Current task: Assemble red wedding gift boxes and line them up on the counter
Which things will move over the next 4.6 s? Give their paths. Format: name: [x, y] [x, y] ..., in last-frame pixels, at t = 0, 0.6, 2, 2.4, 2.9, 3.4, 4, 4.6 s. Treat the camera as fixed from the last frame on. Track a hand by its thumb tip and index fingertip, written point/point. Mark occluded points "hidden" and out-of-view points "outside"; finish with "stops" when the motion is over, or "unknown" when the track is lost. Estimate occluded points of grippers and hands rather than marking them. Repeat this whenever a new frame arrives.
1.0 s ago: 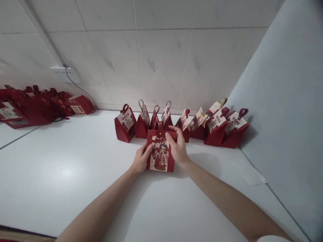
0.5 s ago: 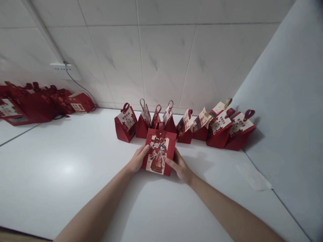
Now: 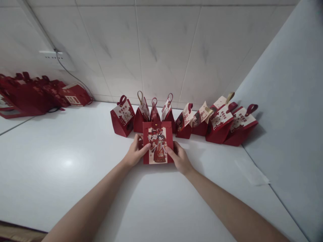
red gift box with wedding couple illustration: [158, 143] [159, 142] [157, 139] [152, 139] [156, 139] [153, 140] [160, 139] [160, 139]
left hand: [150, 143]/[147, 138] [153, 146]/[157, 149] [144, 140]/[156, 143] [137, 135]/[152, 136] [144, 136]/[158, 140] [141, 136]/[147, 132] [150, 143]/[152, 134] [150, 143]/[152, 134]
right hand: [167, 147]/[166, 143] [170, 146]/[165, 140] [166, 147]/[164, 141] [159, 162]/[165, 139] [166, 160]/[164, 146] [166, 153]/[165, 140] [173, 144]/[169, 145] [173, 144]/[170, 144]

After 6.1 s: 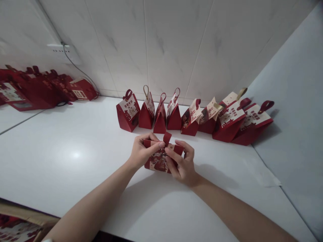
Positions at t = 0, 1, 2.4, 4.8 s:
red gift box with wedding couple illustration: [162, 157] [164, 158] [166, 141] [165, 143]
left hand: [164, 142]/[158, 147] [166, 149]/[163, 147] [156, 136]/[161, 133] unknown
right hand: [170, 158]/[167, 150] [171, 155]/[177, 140] [176, 142]/[178, 132] [174, 141]/[171, 143]

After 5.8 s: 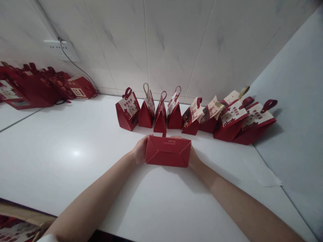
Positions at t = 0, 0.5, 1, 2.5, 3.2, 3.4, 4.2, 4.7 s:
red gift box with wedding couple illustration: [168, 151] [169, 153] [169, 154] [171, 152] [162, 143] [164, 141] stops
left hand: [154, 136]/[163, 140] [155, 136]/[161, 142] [155, 136]/[165, 141] [154, 135]/[162, 139] [153, 143]/[150, 131] [154, 152]/[159, 141] [155, 150]/[160, 146] [156, 149]/[159, 146]
right hand: [176, 141]/[170, 139] [175, 142]/[170, 138] [174, 143]/[170, 139] [178, 139]/[177, 131] [178, 145]/[178, 141] [169, 145]/[172, 138] [169, 151]/[167, 136] [169, 150]/[167, 137]

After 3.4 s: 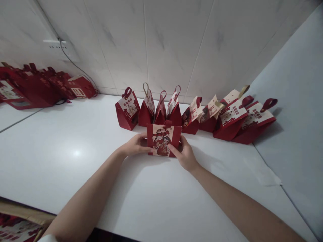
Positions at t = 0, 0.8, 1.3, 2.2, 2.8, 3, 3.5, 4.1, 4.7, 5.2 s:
red gift box with wedding couple illustration: [164, 141] [163, 140] [163, 140] [163, 140] [162, 133] [162, 132] [160, 134] [143, 129] [159, 144] [160, 143]
left hand: [154, 151]/[159, 141] [155, 149]/[160, 145] [155, 149]/[159, 145] [155, 149]/[158, 145] [153, 137]/[156, 131] [150, 131]/[151, 129] [161, 146]/[153, 120] [130, 125]/[148, 121] [146, 131]/[146, 126] [147, 144]/[150, 141]
right hand: [169, 145]/[172, 137] [169, 151]/[166, 136] [169, 149]/[167, 136] [168, 151]/[167, 136] [170, 146]/[169, 136] [171, 145]/[171, 140] [177, 149]/[172, 143] [178, 140]/[177, 137] [170, 153]/[170, 140] [164, 155]/[163, 142]

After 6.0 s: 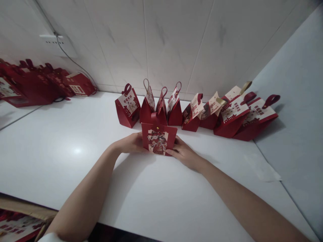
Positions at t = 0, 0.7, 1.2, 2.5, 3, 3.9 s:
red gift box with wedding couple illustration: [158, 139] [157, 137] [167, 130] [162, 136] [163, 137] [148, 142]
left hand: [148, 152]/[156, 141] [149, 151]/[157, 139] [157, 137]/[163, 134] [152, 148]/[159, 141] [153, 144]/[159, 133] [139, 117]/[153, 117]
right hand: [166, 150]/[160, 146] [167, 150]/[162, 146] [179, 136]/[172, 134] [170, 145]/[166, 132] [174, 142]/[169, 134] [171, 149]/[171, 160]

